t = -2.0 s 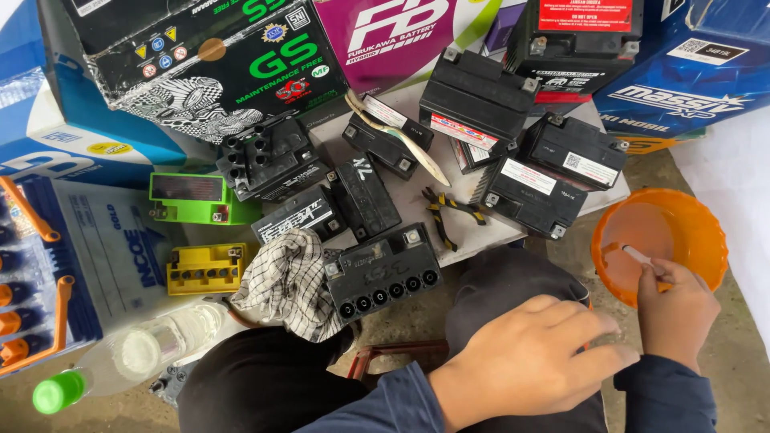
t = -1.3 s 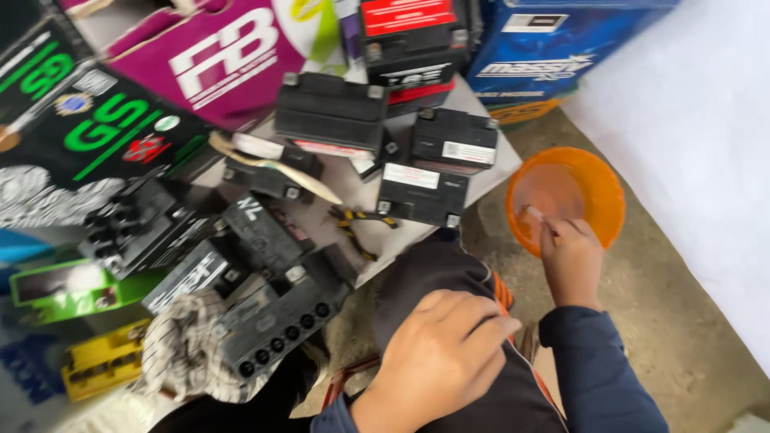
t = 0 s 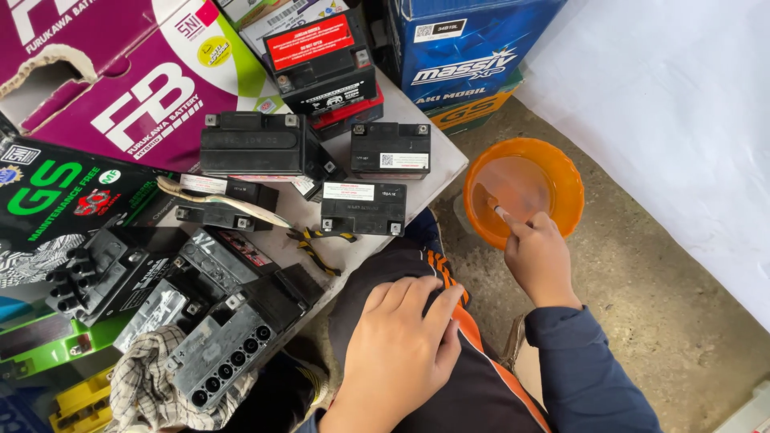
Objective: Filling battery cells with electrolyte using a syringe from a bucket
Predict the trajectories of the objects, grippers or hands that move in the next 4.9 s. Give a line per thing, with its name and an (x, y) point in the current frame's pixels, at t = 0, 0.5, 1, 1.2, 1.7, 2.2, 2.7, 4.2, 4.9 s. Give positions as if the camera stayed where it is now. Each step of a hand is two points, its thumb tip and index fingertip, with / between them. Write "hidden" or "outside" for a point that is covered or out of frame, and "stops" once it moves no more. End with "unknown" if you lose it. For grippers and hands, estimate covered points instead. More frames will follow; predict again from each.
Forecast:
clear plastic syringe: (503, 215) (504, 213) (505, 213) (506, 213) (502, 213) (501, 212) (506, 213) (483, 267) (220, 365)
left hand: (448, 319)/(458, 288) (478, 277)/(487, 258) (471, 276)/(471, 261) (468, 277)/(468, 261) (464, 274)/(464, 261) (461, 275)/(470, 262) (458, 276)/(466, 262) (436, 294)/(425, 254) outside/(136, 389)
right hand: (517, 235)/(501, 210) (520, 239)/(505, 215) (520, 241)/(507, 215) (522, 242)/(507, 215) (517, 249)/(506, 219) (516, 250)/(506, 219) (518, 233)/(509, 216) (481, 282)/(456, 263) (207, 372)/(199, 359)

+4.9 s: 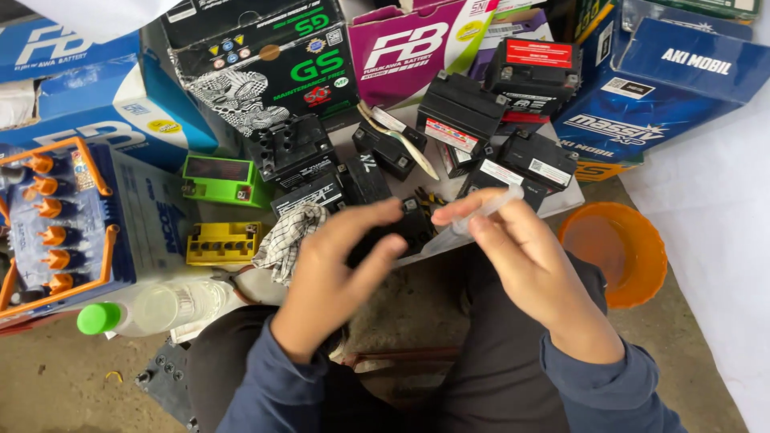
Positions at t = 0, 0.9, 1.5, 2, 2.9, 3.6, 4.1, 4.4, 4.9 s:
clear plastic syringe: (474, 219) (435, 191) (433, 208) (417, 217) (414, 218) (408, 224) stops
left hand: (399, 245)/(399, 213) (385, 195)/(394, 176) stops
right hand: (474, 216)/(448, 213) (467, 167)/(431, 224) (469, 178)/(436, 241) (424, 195)/(427, 249) (424, 194)/(427, 248) (432, 202)/(377, 219) (428, 202)/(377, 210) (422, 200)/(375, 211) (417, 203)/(374, 211)

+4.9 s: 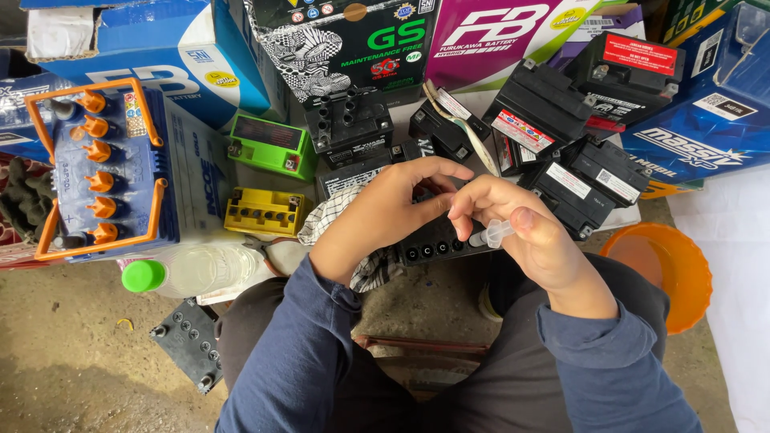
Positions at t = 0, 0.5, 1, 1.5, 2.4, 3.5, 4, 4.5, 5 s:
left hand: (459, 202)/(475, 175) (461, 203)/(478, 173) (461, 202)/(477, 175) (461, 202)/(477, 175) (460, 201)/(474, 175) (459, 202)/(468, 161) (455, 204)/(465, 158) stops
right hand: (521, 216)/(453, 213) (519, 215)/(454, 212) (516, 216)/(455, 211) (512, 216)/(458, 210) (504, 219)/(467, 203) (534, 204)/(480, 185) (509, 235)/(462, 197) stops

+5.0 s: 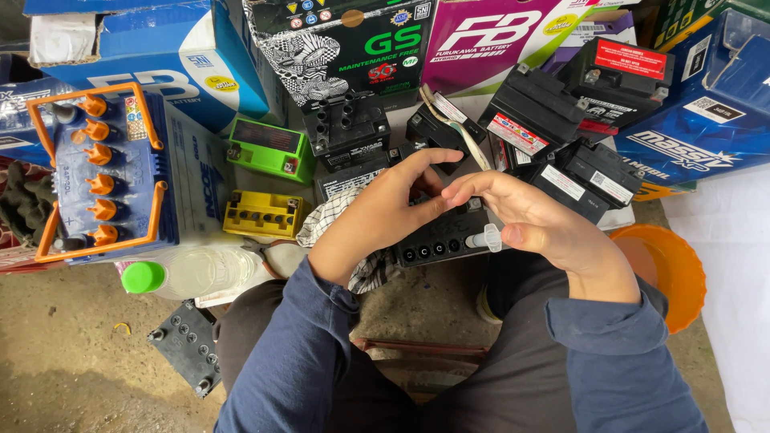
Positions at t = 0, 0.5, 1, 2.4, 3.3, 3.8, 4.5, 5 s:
clear plastic syringe: (484, 239) (482, 239) (481, 239) (477, 238) (510, 228) (584, 259) (701, 308) (673, 300)
left hand: (451, 203)/(457, 158) (450, 203)/(458, 158) (450, 203)/(458, 159) (449, 204)/(457, 160) (453, 200)/(464, 160) (495, 217)/(505, 202) (727, 365)/(747, 357) (618, 325)/(620, 318)
right hand: (500, 235)/(456, 199) (492, 236)/(454, 199) (489, 235)/(455, 199) (480, 229)/(463, 201) (518, 233)/(504, 220) (595, 273)/(588, 260) (708, 323)/(726, 318) (673, 312)/(683, 302)

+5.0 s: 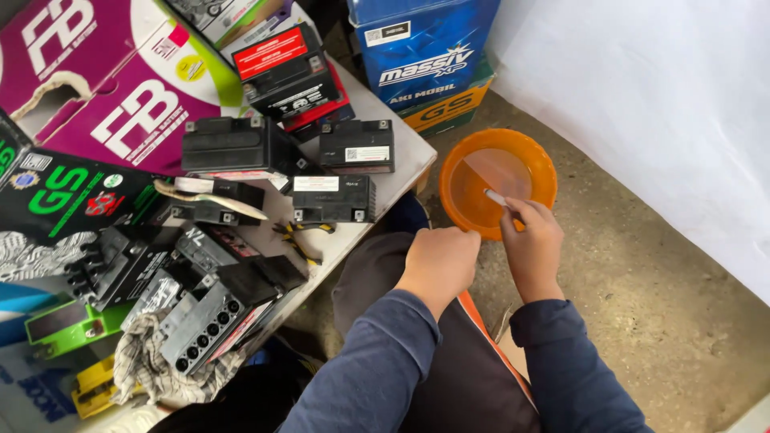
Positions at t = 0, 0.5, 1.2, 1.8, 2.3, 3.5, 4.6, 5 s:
clear plastic syringe: (502, 201) (497, 186) (493, 184) (497, 182) (497, 183) (495, 184) (508, 175) (507, 177)
left hand: (466, 258)/(470, 247) (460, 247)/(466, 238) (466, 229)/(467, 212) stops
right hand: (510, 210)/(507, 199) (500, 194)/(502, 191) (498, 194)/(495, 190) (508, 203)/(499, 187) (510, 209)/(500, 188) (511, 217)/(500, 193) (518, 174)/(510, 175) (517, 174)/(511, 178)

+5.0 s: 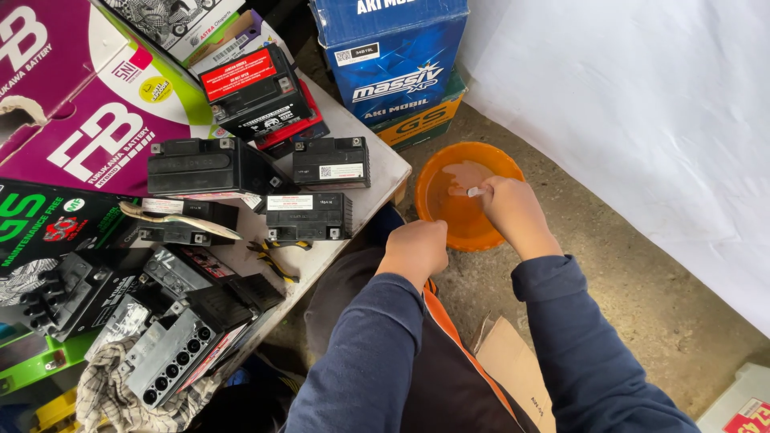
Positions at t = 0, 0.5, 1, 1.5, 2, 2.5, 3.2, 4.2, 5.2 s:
clear plastic syringe: (478, 191) (464, 193) (427, 203) (261, 322) (71, 307) (113, 330) (127, 338) (95, 377) (82, 391)
left hand: (432, 250)/(436, 231) (431, 209)/(435, 182) (396, 225)/(398, 178) (251, 376)/(156, 319) (73, 346)/(61, 316) (101, 345)/(95, 308) (106, 344)/(102, 306) (110, 339)/(106, 298) (112, 336)/(105, 299)
right hand: (487, 189)/(482, 192) (474, 194)/(470, 186) (443, 194)/(433, 179) (238, 344)/(226, 305) (46, 325)/(74, 347) (76, 353)/(130, 366) (90, 356)/(147, 364) (70, 395)/(131, 381) (57, 382)/(86, 379)

